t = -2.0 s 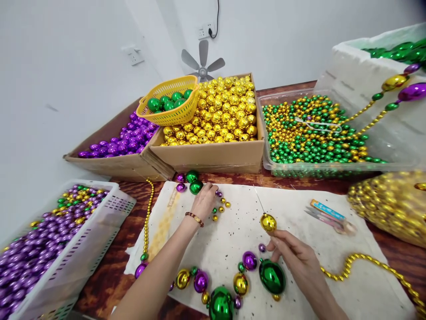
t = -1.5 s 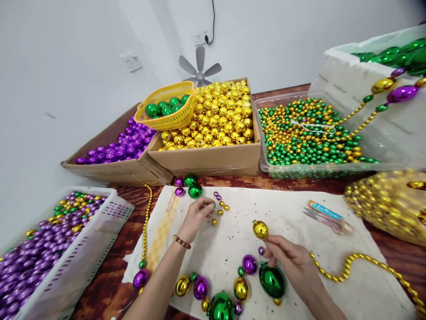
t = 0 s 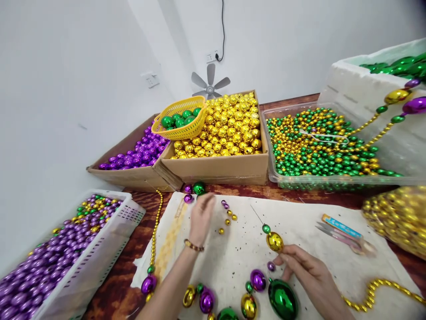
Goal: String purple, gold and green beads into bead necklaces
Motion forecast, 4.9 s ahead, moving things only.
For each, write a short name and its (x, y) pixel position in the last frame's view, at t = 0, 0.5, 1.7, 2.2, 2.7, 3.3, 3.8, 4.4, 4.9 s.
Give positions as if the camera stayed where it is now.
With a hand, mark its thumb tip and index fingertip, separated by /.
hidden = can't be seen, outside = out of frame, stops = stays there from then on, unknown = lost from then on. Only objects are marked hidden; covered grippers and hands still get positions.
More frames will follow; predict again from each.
long beading needle: (259, 218) (254, 223) (255, 230) (255, 225) (261, 229) (265, 235) (262, 238) (263, 237) (261, 222)
gold oval bead: (274, 242) (271, 244) (271, 251) (269, 245) (273, 246) (279, 249) (278, 252) (276, 250) (282, 243)
small green bead: (266, 228) (261, 232) (260, 237) (259, 231) (264, 234) (269, 238) (265, 241) (265, 240) hidden
purple oval bead: (188, 198) (189, 198) (236, 204) (246, 210) (259, 223) (260, 228) (256, 231) (255, 232) (275, 232)
small gold bead: (221, 231) (221, 231) (221, 231) (221, 231) (221, 231) (223, 226) (238, 217) (248, 222) (267, 227)
left hand: (216, 202)/(217, 198) (194, 202)/(190, 196) (230, 200)/(236, 199) (239, 207)/(244, 202) (252, 221)/(256, 214) (226, 229)/(227, 227) (235, 215)/(242, 210) (245, 219)/(246, 217) (256, 218)/(259, 222)
right hand: (285, 254)/(279, 257) (281, 257)/(276, 259) (284, 267)/(278, 269) (281, 260)/(275, 261) (281, 257)/(280, 262) (290, 257)/(288, 263) (290, 259)/(288, 267) (288, 257)/(287, 264) (293, 252)/(288, 252)

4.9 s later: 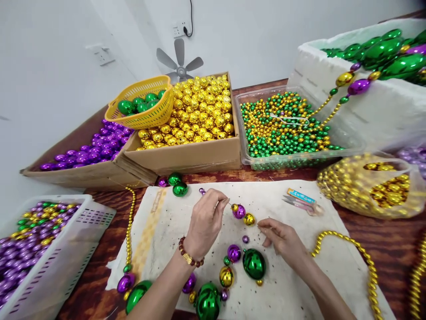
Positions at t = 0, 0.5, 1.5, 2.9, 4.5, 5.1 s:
long beading needle: (230, 204) (234, 202) (272, 186) outside (245, 222) (225, 219)
unfinished bead necklace: (208, 301) (208, 301) (208, 303) outside (201, 308) (201, 308)
gold oval bead: (249, 220) (244, 228) (257, 230) (270, 261) (256, 265) (256, 265)
small green bead: hidden hidden (259, 223) hidden (244, 263) (244, 263)
purple oval bead: (240, 212) (235, 217) (263, 215) hidden (234, 261) (234, 261)
small gold bead: (235, 208) (244, 209) (267, 211) hidden (220, 254) (220, 254)
large green oval bead: (180, 189) (180, 189) (180, 189) (180, 189) (179, 193) (191, 190)
left hand: (226, 201)/(229, 205) (232, 195)/(235, 199) (257, 255)/(250, 225) (264, 232)/(273, 236) (180, 186)/(173, 189) (181, 189)/(190, 182)
right hand: (262, 225)/(258, 226) (238, 210)/(231, 213) (277, 185)/(273, 191) outside (250, 225)/(245, 224) (246, 236)/(239, 238)

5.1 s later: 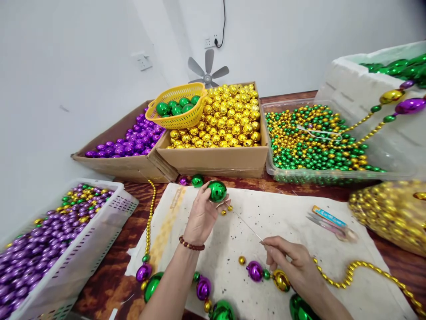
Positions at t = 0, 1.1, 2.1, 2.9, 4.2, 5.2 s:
long beading needle: (248, 226) (252, 224) (245, 222) (265, 224) (245, 208) (248, 211)
large green oval bead: (217, 191) (231, 202) (220, 197) (255, 218) (259, 222) (262, 224)
small purple bead: (220, 194) (220, 194) (220, 194) (220, 194) (221, 194) (229, 196)
left hand: (210, 189)/(216, 183) (227, 208)/(225, 189) (212, 195)/(215, 184) (252, 220)/(248, 203) (223, 195)/(223, 194) (227, 194)/(231, 191)
right hand: (270, 247)/(262, 248) (262, 235)/(256, 237) (266, 240)/(261, 247) (268, 227)/(265, 232) (272, 230)/(270, 236) (279, 233)/(279, 242)

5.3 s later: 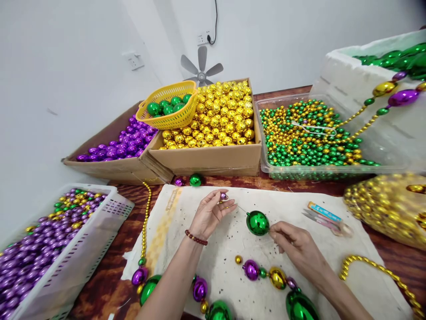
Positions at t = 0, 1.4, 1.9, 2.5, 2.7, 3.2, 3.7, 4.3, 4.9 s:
long beading needle: (244, 211) (253, 201) (259, 201) (249, 203) (245, 200) (242, 211) (243, 215) (244, 215) (248, 199)
large green oval bead: (258, 223) (263, 229) (261, 231) (258, 233) (258, 233) (258, 237) (257, 239) (259, 247) (259, 247)
small purple bead: (224, 196) (263, 223) hidden hidden hidden (263, 248) (263, 253) (255, 249) (247, 245)
gold oval bead: hidden hidden hidden (233, 135) (225, 172) (217, 183) (218, 185) (228, 194) (258, 214)
left hand: (221, 194)/(226, 191) (253, 188)/(259, 177) (246, 141)/(241, 138) (238, 139)/(239, 128) (221, 168)/(228, 161) (209, 178)/(219, 173) (210, 179)/(220, 175) (222, 189)/(230, 183) (217, 194)/(220, 193)
right hand: (274, 232)/(274, 240) (266, 212)/(262, 220) (270, 221)/(267, 232) (271, 228)/(263, 232) (268, 228)/(260, 225) (264, 236)/(256, 232) (261, 236)/(256, 234) (256, 232)/(250, 229) (269, 225)/(264, 229)

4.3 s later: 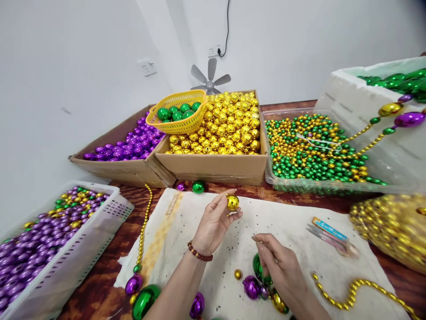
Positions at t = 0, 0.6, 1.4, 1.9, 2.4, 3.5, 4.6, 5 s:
long beading needle: (248, 226) (252, 209) (251, 215) (250, 216) (251, 218) (264, 218) (243, 220) (244, 223)
gold oval bead: (233, 203) (262, 225) (261, 230) (262, 231) (261, 231) (272, 226) (259, 233) (257, 234)
small green bead: hidden hidden hidden hidden hidden (224, 193) (221, 202) (222, 204)
left hand: (228, 197)/(236, 191) (221, 202)/(223, 200) (300, 163)/(298, 160) (309, 154)/(305, 152) unknown
right hand: (259, 245)/(253, 240) (273, 238)/(267, 242) (272, 240)/(267, 246) (273, 240)/(269, 247) (272, 240)/(269, 247) (281, 239)/(275, 241) (272, 243)/(267, 246) (269, 244)/(264, 246)

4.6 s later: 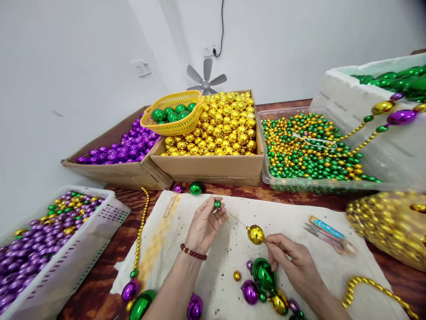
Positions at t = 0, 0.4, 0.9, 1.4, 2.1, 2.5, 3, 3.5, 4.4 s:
long beading needle: (240, 222) (242, 225) (243, 224) (243, 224) (245, 213) (247, 195) (242, 211) (239, 217) (242, 222)
gold oval bead: (256, 235) (254, 235) (250, 228) (249, 230) (251, 221) (260, 217) (256, 229) (251, 230) (255, 234)
small green bead: (218, 204) (219, 207) (239, 221) (239, 221) (243, 210) (253, 206) (248, 218) (242, 221) (244, 225)
purple oval bead: (178, 188) (178, 188) (178, 188) (178, 188) (178, 188) (178, 188) (177, 188) (207, 204) (217, 200)
left hand: (214, 198)/(220, 199) (217, 200)/(223, 199) (227, 205)/(229, 201) (226, 204)/(223, 195) (220, 203)/(222, 195) (221, 216)/(224, 214) (178, 184)/(175, 182) (206, 200)/(207, 194) (213, 196)/(218, 196)
right hand: (269, 244)/(265, 247) (266, 245)/(262, 247) (261, 233)/(259, 240) (260, 236)/(257, 240) (257, 228)/(258, 233) (265, 225)/(265, 228) (264, 235)/(263, 241) (262, 236)/(262, 244) (265, 240)/(266, 250)

